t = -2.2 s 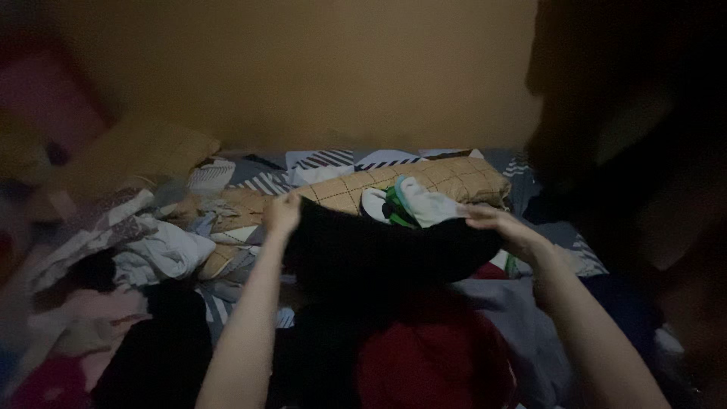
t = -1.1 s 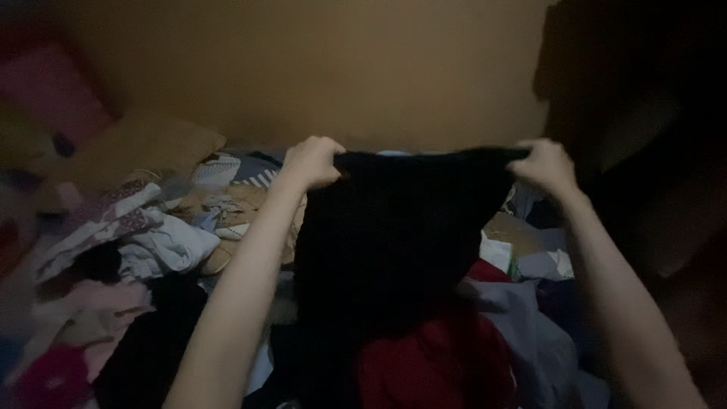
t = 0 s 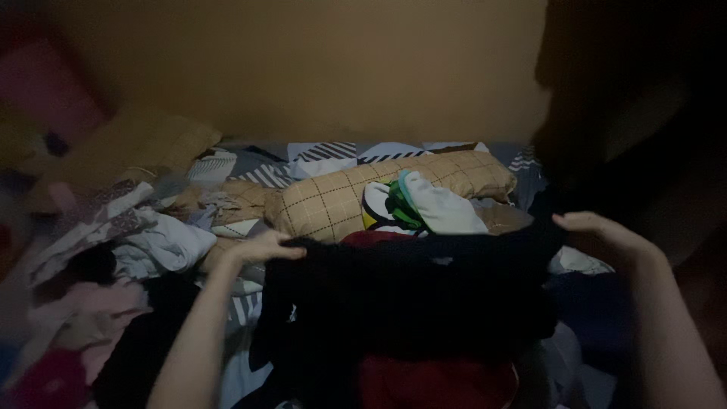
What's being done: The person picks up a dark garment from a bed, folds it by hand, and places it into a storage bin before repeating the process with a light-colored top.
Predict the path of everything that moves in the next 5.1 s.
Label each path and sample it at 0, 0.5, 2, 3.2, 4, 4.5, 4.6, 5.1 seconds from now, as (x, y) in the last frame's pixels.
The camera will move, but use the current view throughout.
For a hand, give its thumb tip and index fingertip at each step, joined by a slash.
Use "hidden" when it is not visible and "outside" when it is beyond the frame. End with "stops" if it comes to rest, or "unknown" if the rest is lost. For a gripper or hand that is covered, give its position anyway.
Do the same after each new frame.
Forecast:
black long-sleeved top: (415, 295) (421, 270) (441, 271) (470, 291) (449, 268) (417, 264) (416, 265) (431, 264)
left hand: (302, 255)/(301, 253) (290, 189)/(297, 196) (419, 282)/(396, 244) (402, 368)/(413, 303) (410, 351)/(427, 317) (385, 262)/(379, 246) (386, 257)/(384, 243) (378, 279)/(395, 253)
right hand: (554, 222)/(573, 219) (565, 176)/(563, 180) (384, 205)/(379, 213) (411, 289)/(419, 297) (412, 314)/(421, 323) (407, 342)/(418, 351) (406, 347)/(417, 356) (411, 318)/(422, 327)

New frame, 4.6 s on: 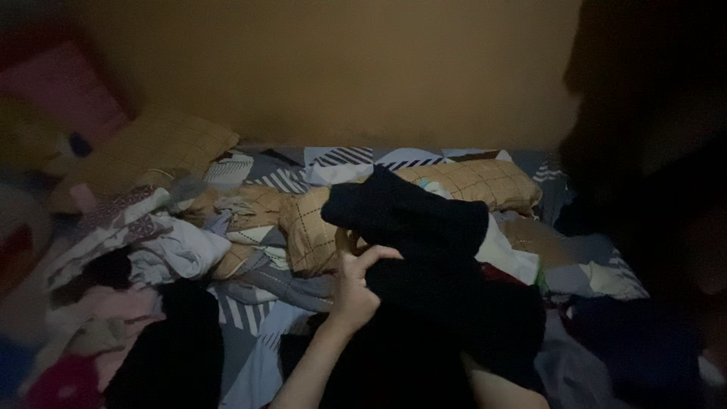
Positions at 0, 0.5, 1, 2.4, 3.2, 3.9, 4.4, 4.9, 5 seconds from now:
black long-sleeved top: (432, 282) (448, 282) (442, 297) (418, 293) (423, 256) (420, 300) (408, 271) (398, 242) (401, 230)
left hand: (402, 276)/(400, 262) (394, 300)/(412, 274) (388, 275)/(410, 256) (386, 200)/(394, 189) (359, 186)/(365, 208) (410, 219)/(395, 184) (377, 189)/(380, 161) (336, 192)/(333, 170) (326, 188)/(320, 163)
right hand: (420, 364)/(431, 374) (425, 334)/(436, 344) (436, 241)/(444, 254) (429, 197)/(426, 210) (524, 146)/(488, 162) (436, 168)/(433, 207) (433, 154)/(451, 196) (500, 115)/(483, 121) (516, 108)/(500, 118)

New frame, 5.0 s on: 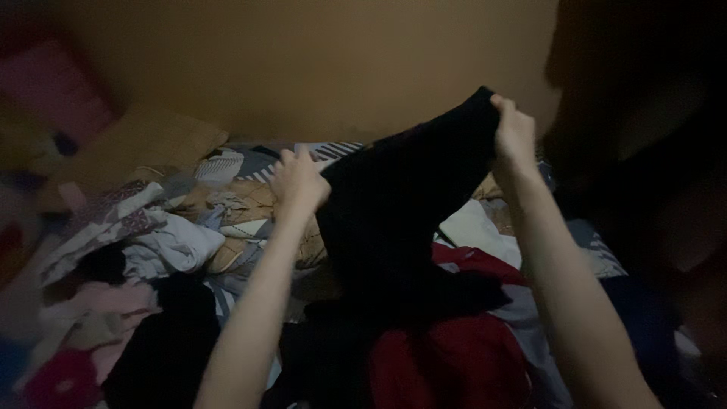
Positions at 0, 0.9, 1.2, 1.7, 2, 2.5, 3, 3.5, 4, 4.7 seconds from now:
black long-sleeved top: (392, 222) (380, 239) (401, 241) (406, 240) (407, 241) (387, 239) (414, 249) (438, 275) (419, 280) (406, 288)
left hand: (316, 182)/(309, 157) (296, 176)/(296, 177) (344, 210)/(307, 179) (314, 226)/(329, 197) (306, 186)/(315, 181) (306, 198)/(311, 190) (417, 275)/(395, 213) (418, 289)/(431, 262) (420, 238)/(405, 209) (426, 251)/(431, 240)
right hand: (501, 98)/(486, 108) (525, 128)/(492, 124) (543, 124)/(501, 108) (563, 109)/(510, 107) (555, 116)/(521, 131) (522, 161)/(519, 164) (419, 196)/(410, 196) (421, 220)/(420, 215) (392, 220)/(393, 210) (411, 225)/(415, 208)

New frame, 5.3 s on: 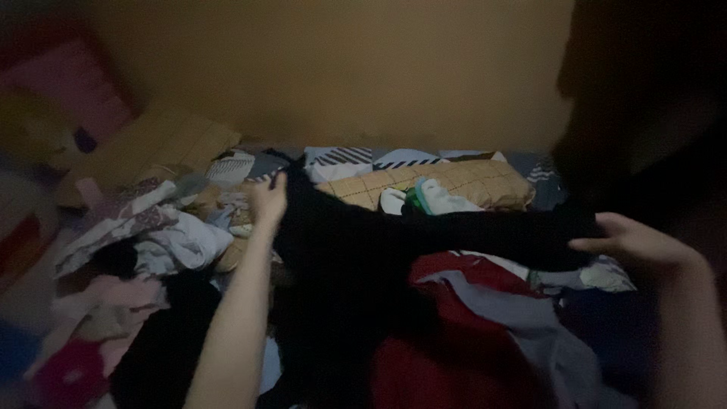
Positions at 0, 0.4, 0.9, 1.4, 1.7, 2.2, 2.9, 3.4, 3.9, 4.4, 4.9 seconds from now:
black long-sleeved top: (346, 261) (345, 282) (395, 260) (390, 274) (366, 292) (395, 288) (384, 301) (381, 330) (382, 317) (410, 273) (429, 266)
left hand: (286, 173)/(281, 184) (364, 212)/(359, 195) (334, 216)/(346, 196) (339, 192)/(349, 176) (369, 209)/(380, 197) (382, 221)/(353, 200) (377, 227)/(369, 210) (336, 245)/(326, 232) (382, 259)/(385, 251) (362, 251)/(374, 253) (233, 253)/(223, 256)
right hand: (572, 244)/(594, 224) (459, 237)/(495, 179) (418, 202)/(413, 198) (451, 203)/(472, 157) (386, 241)/(385, 222) (381, 196)/(381, 188) (359, 216)/(358, 210) (375, 291)/(354, 297) (439, 238)/(427, 235) (434, 168)/(431, 171) (503, 159)/(503, 181)

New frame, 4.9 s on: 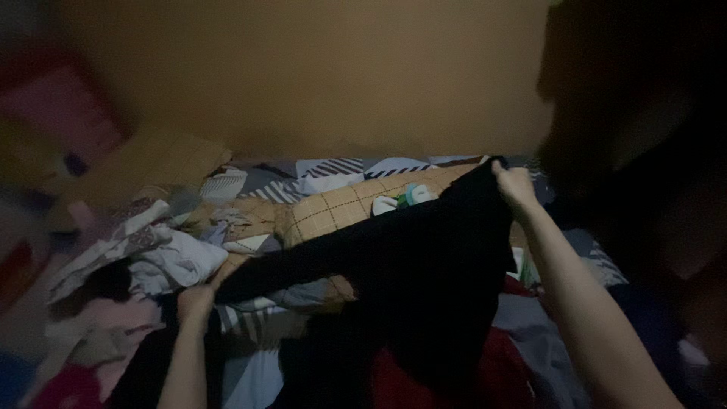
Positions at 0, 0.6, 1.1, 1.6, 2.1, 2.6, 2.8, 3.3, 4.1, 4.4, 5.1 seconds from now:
black long-sleeved top: (426, 273) (387, 297) (378, 277) (388, 269) (383, 275) (370, 245) (371, 263) (351, 248) (352, 214) (318, 214) (330, 209)
left hand: (229, 269)/(219, 273) (382, 247)/(381, 232) (335, 208)/(329, 205) (384, 168)/(389, 147) (391, 169)/(379, 177) (353, 118)/(353, 136) (302, 117)/(303, 122) (287, 102)/(285, 120) (262, 38)/(258, 78) (223, 85)/(228, 109) (273, 46)/(269, 83)
right hand: (492, 164)/(493, 185) (373, 230)/(375, 234) (434, 229)/(440, 207) (401, 149)/(390, 160) (406, 168)/(405, 165) (403, 274)/(403, 255) (423, 262)/(428, 252) (466, 279)/(454, 280) (393, 247)/(401, 225) (440, 225)/(437, 224) (409, 260)/(413, 247)

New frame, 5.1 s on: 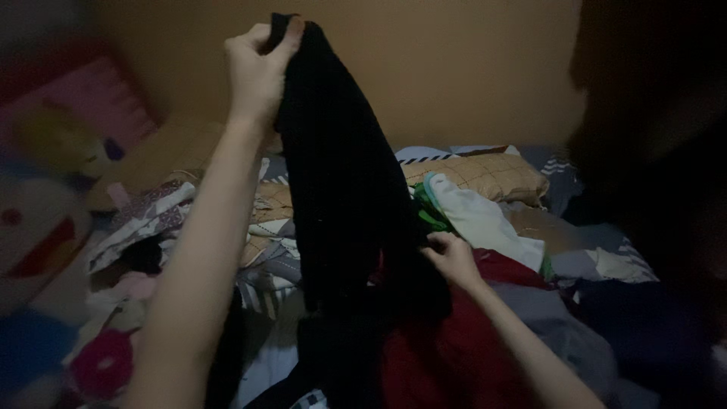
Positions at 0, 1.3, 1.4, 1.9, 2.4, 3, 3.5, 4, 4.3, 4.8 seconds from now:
black long-sleeved top: (346, 193) (343, 207) (343, 208) (327, 214) (353, 190) (388, 181) (382, 323) (378, 345) (374, 338) (374, 335)
left hand: (297, 28)/(291, 66) (298, 34)/(292, 81) (294, 29)/(291, 74) (227, 65)/(221, 103) (263, 71)/(262, 81) (290, 117)/(283, 114) (285, 374)/(287, 363) outside outside outside
right hand: (424, 249)/(428, 237) (385, 264)/(415, 243) (393, 259)/(414, 237) (461, 226)/(456, 212) (513, 210)/(519, 206) (600, 224)/(589, 198) (590, 339)/(580, 312) (526, 277)/(531, 274) (425, 249)/(424, 242) (357, 362)/(349, 372)

